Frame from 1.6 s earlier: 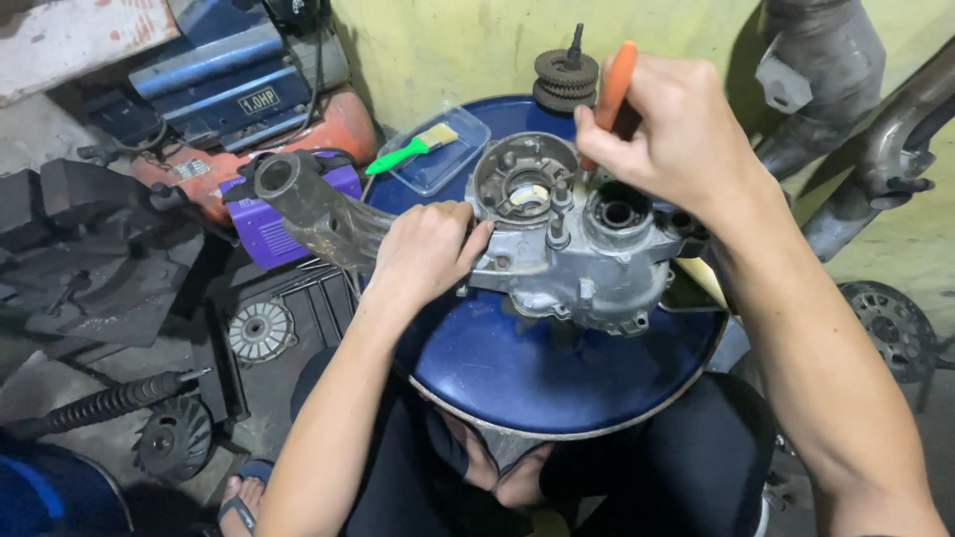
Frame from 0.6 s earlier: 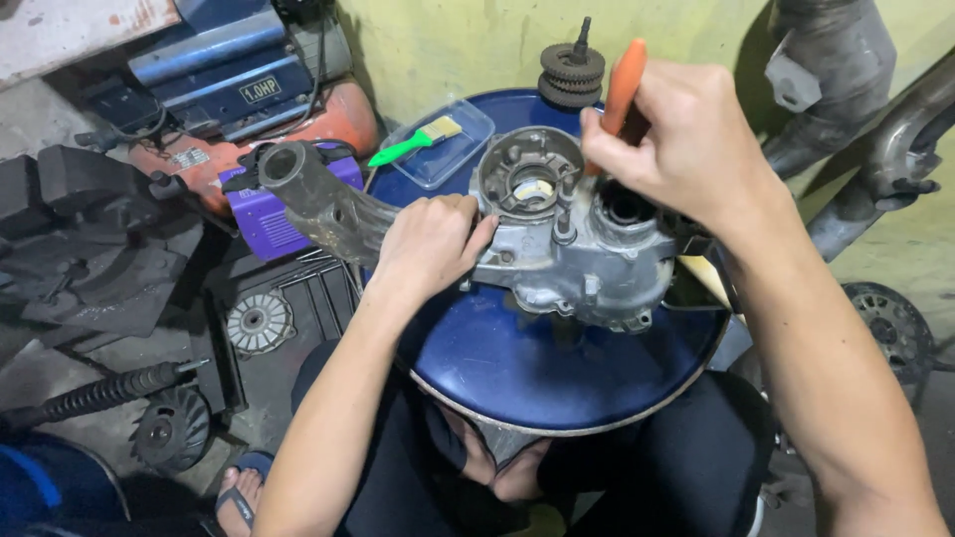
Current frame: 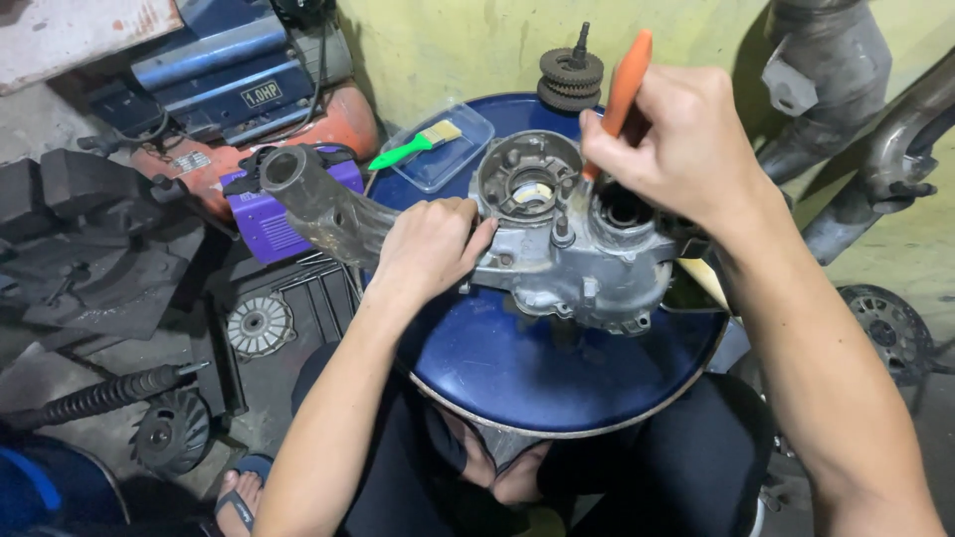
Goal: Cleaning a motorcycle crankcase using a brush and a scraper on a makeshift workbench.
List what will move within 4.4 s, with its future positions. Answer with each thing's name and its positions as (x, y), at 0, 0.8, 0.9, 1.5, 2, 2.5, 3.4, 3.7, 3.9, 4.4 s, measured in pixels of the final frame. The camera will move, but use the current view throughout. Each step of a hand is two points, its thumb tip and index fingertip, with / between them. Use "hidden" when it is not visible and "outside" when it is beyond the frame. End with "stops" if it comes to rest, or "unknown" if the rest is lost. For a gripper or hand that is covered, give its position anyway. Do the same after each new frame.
orange-handled paintbrush: (609, 128) (573, 151) (580, 140) (547, 128) (560, 99) (529, 125) (520, 128) (562, 104) (595, 100) (619, 101)
right hand: (592, 113)/(622, 133) (554, 132)/(593, 155) (555, 123)/(594, 140) (533, 124)/(573, 138) (521, 88)/(576, 112) (503, 120)/(551, 137) (495, 130)/(540, 135) (551, 98)/(585, 116) (577, 96)/(614, 123) (601, 94)/(639, 119)

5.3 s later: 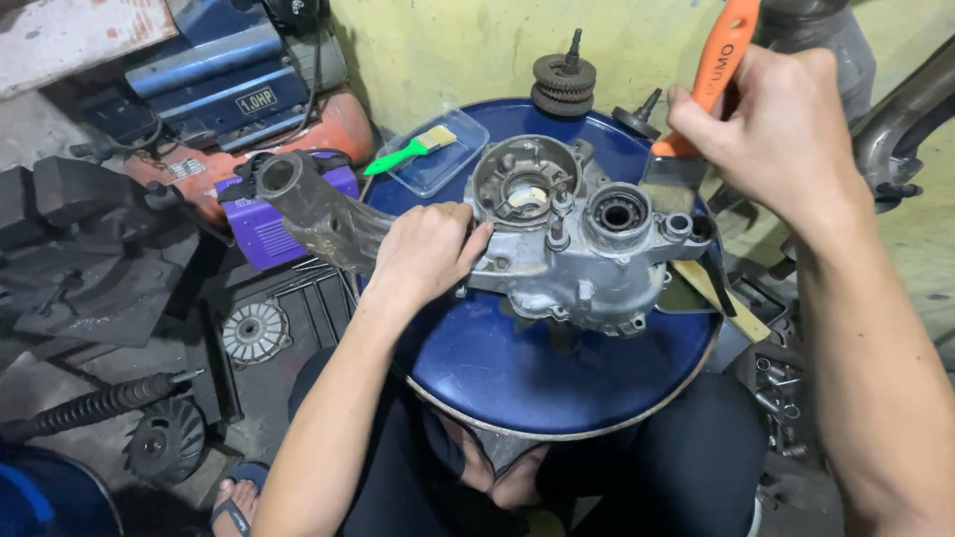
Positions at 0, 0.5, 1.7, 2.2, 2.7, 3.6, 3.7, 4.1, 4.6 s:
orange-handled paintbrush: (704, 98) (714, 101) (795, 175) (798, 138) (718, 159) (778, 277) (773, 290) (682, 346) (768, 320)
right hand: (688, 91)/(717, 127) (693, 84)/(722, 113) (772, 134)/(790, 170) (780, 93)/(768, 158) (699, 124)/(713, 153) (739, 231)/(763, 252) (739, 247)/(756, 263) (654, 296)/(661, 315) (771, 298)/(774, 304)

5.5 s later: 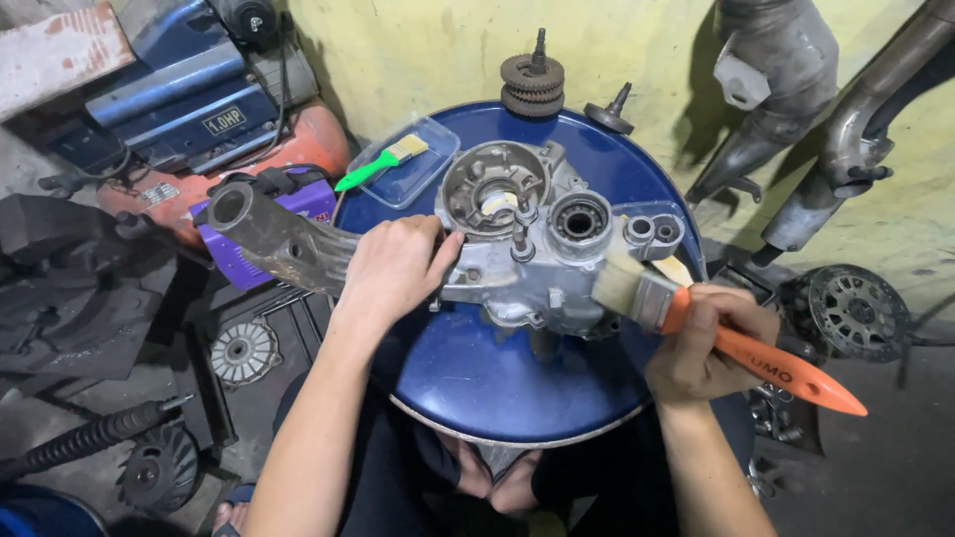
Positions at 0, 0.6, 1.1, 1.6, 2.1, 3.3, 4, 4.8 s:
orange-handled paintbrush: (713, 334) (732, 331) (705, 347) (692, 357) (645, 365) (690, 355) (613, 372) (640, 380)
right hand: (709, 306)/(709, 308) (720, 301)/(714, 302) (676, 318)/(674, 318) (657, 332)/(665, 324) (612, 347)/(622, 334) (664, 340)/(677, 317) (581, 356)/(596, 336) (617, 353)/(619, 335)

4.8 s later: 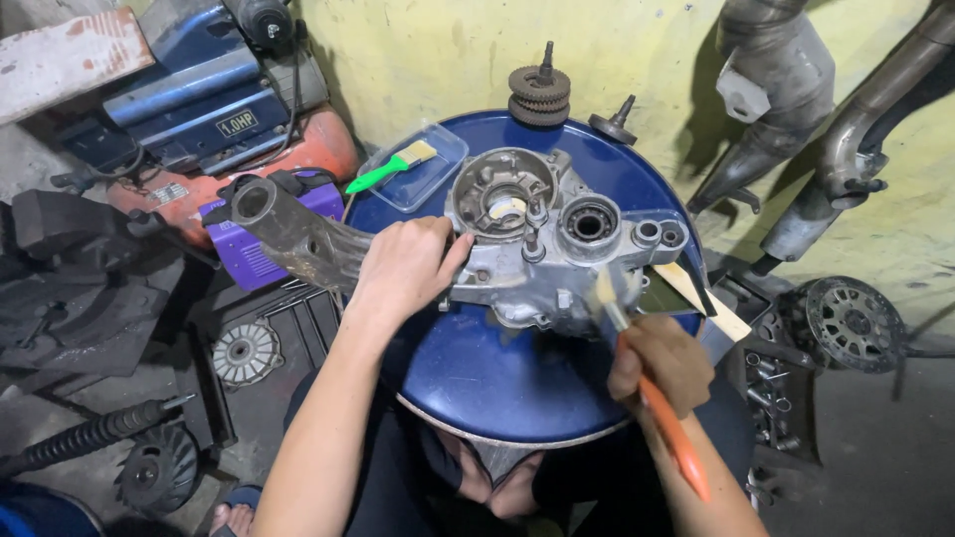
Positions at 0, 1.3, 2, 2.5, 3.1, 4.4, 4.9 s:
orange-handled paintbrush: (645, 379) (634, 373) (660, 374) (626, 370) (686, 364) (638, 381) (692, 360)
right hand: (623, 352)/(624, 335) (611, 346)/(609, 333) (637, 342)/(636, 325) (591, 348)/(605, 332) (662, 334)/(668, 315) (599, 354)/(616, 338) (656, 325)/(672, 314)

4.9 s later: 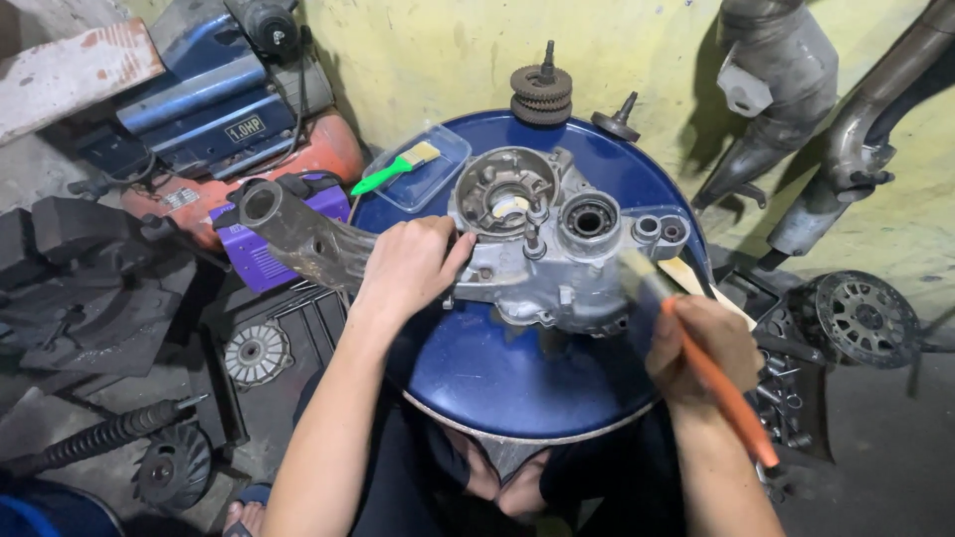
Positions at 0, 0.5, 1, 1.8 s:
orange-handled paintbrush: (694, 352) (613, 377) (696, 346) (679, 358)
right hand: (657, 319)/(674, 307) (585, 354)/(593, 337) (682, 331)/(691, 294) (666, 322)/(663, 308)

